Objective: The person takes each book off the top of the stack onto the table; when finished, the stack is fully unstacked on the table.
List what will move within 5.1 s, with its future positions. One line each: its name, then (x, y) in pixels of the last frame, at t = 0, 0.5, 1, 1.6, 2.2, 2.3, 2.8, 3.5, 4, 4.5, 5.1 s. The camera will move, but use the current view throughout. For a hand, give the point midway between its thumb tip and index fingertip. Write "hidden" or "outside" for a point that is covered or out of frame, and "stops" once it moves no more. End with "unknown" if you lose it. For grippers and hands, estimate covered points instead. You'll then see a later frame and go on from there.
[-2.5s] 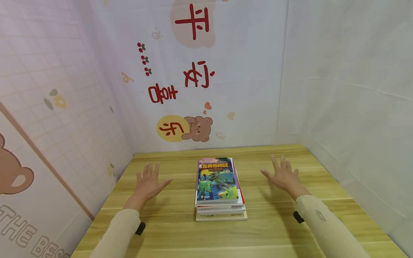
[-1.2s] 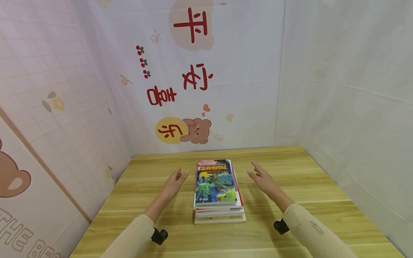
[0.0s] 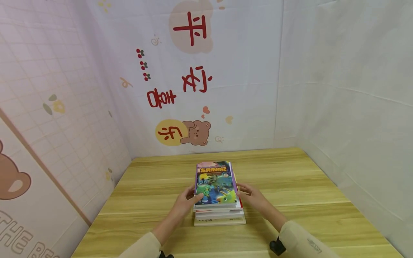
dark green and blue comic book: (215, 183) (215, 183) (214, 183) (206, 183) (186, 172) (180, 170) (168, 166) (147, 169) (145, 170) (143, 172) (142, 174)
left hand: (198, 191) (201, 196) (200, 197) (189, 195) (168, 185) (163, 183) (151, 178) (131, 178) (126, 176) unknown

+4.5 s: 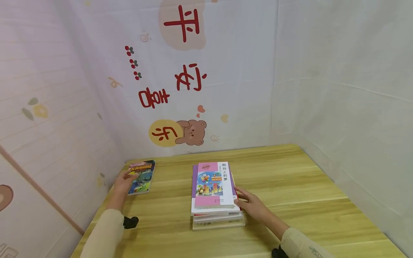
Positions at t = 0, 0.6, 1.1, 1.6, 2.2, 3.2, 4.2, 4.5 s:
pink and white book: (214, 184) (214, 184) (214, 184) (213, 189) (211, 187) (204, 186) (189, 178) (181, 170)

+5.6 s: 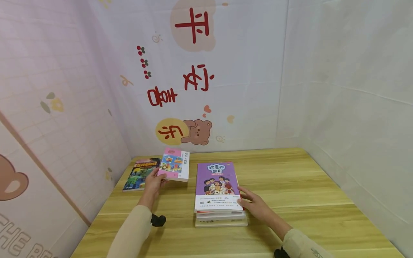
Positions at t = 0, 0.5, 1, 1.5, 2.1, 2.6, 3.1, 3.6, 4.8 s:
purple book with cartoon children: (217, 186) (217, 186) (217, 186) (217, 186) (217, 186) (217, 186) (215, 186) (215, 187) (199, 187)
left hand: (160, 172) (161, 174) (161, 168) (172, 169) (186, 179) (195, 194) (198, 198) (196, 199) (176, 197)

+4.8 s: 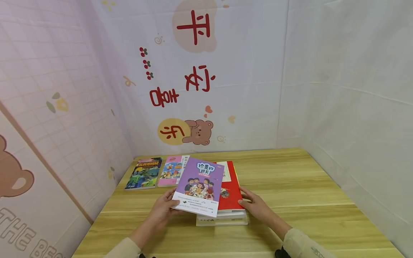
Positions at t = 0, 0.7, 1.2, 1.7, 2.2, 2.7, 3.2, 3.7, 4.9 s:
purple book with cartoon children: (199, 186) (172, 185) (149, 198) (131, 213) stops
red book: (229, 188) (229, 188) (229, 188) (229, 188) (229, 188) (229, 188) (229, 188) (229, 188) (216, 186)
left hand: (177, 196) (149, 198) (122, 214) (101, 230) (105, 221) (137, 198) (164, 186) (190, 191) (197, 197)

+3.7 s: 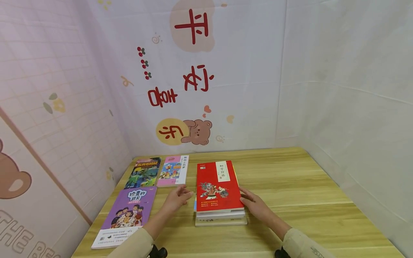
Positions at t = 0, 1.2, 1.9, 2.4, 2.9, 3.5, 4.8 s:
red book: (218, 186) (215, 186) (204, 190) (191, 187) (167, 197) (170, 211) (172, 211)
left hand: (189, 191) (196, 197) (185, 196) (169, 194) (143, 207) (148, 222) (183, 192)

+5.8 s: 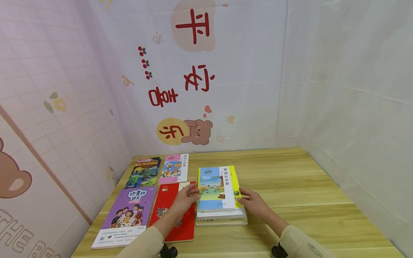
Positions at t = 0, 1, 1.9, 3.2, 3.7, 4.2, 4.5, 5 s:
light blue and white book: (216, 188) (227, 188) (240, 173) (249, 163) stops
yellow book: (237, 188) (237, 188) (237, 188) (237, 188) (237, 188) (237, 188) (220, 191) (225, 191)
left hand: (198, 192) (200, 203) (202, 203) (202, 204) (202, 203) (201, 204) (202, 203) (205, 205)
right hand: (238, 196) (243, 198) (257, 182) (265, 165) (249, 174) (239, 192) (239, 194) (243, 195)

